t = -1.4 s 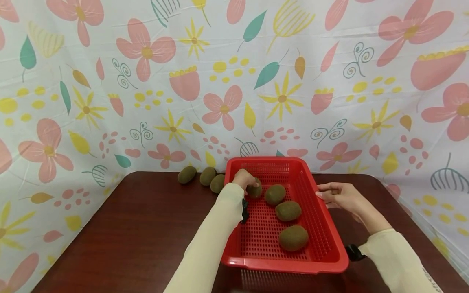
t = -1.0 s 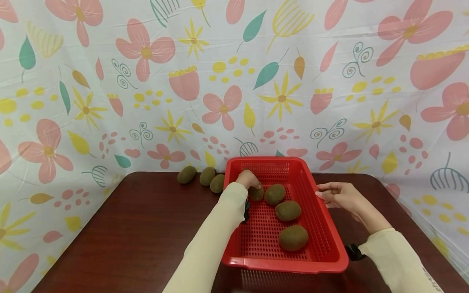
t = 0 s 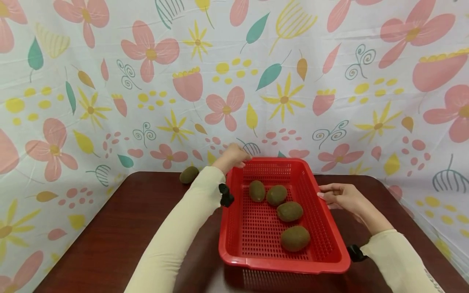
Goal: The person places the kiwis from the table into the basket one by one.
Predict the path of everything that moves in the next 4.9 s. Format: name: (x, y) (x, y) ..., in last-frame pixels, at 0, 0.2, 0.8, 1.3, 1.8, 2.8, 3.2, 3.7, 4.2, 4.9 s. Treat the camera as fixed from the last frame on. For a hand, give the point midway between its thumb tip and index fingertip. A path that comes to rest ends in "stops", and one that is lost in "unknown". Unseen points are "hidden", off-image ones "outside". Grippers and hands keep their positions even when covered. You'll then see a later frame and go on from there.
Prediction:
brown kiwi: (219, 184) (219, 184) (219, 184) (220, 185) (221, 184) (215, 178) (214, 170) (227, 159) (252, 154) (276, 177)
left hand: (256, 158) (242, 154) (223, 174) (231, 179) (230, 182) (220, 173) (222, 166) (234, 154) (260, 152) (282, 178)

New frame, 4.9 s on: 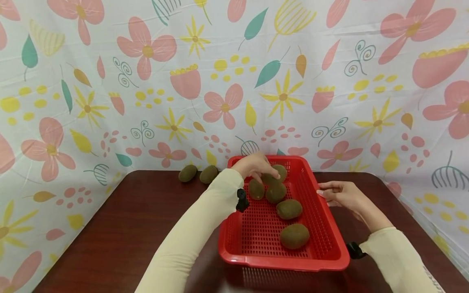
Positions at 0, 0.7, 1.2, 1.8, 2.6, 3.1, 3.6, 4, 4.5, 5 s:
brown kiwi: (275, 175) (274, 205) (272, 217) (271, 226) (274, 231) stops
left hand: (281, 176) (286, 205) (285, 212) (286, 219) (283, 225) (278, 193) (245, 152) (212, 148) (195, 161) (197, 172)

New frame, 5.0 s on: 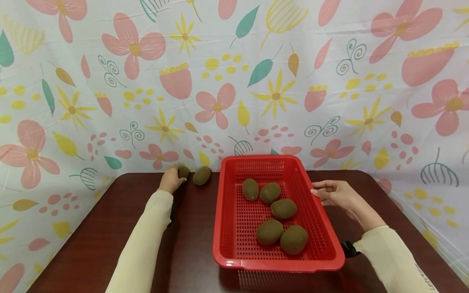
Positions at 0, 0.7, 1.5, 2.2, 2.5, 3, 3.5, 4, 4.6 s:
brown kiwi: (182, 173) (181, 172) (191, 159) (224, 161) (238, 172) (250, 192) (252, 205) (253, 218) (252, 220)
left hand: (190, 173) (188, 177) (198, 158) (231, 160) (245, 172) (257, 192) (260, 205) (261, 220) (263, 209)

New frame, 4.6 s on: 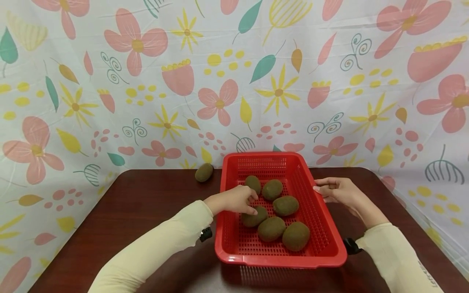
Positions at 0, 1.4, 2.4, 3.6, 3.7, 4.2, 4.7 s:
brown kiwi: (204, 173) (204, 173) (206, 172) (204, 166) (206, 167) (226, 176) (246, 207)
left hand: (266, 206) (209, 162) (215, 173) (213, 166) (215, 165) (235, 175) (255, 206)

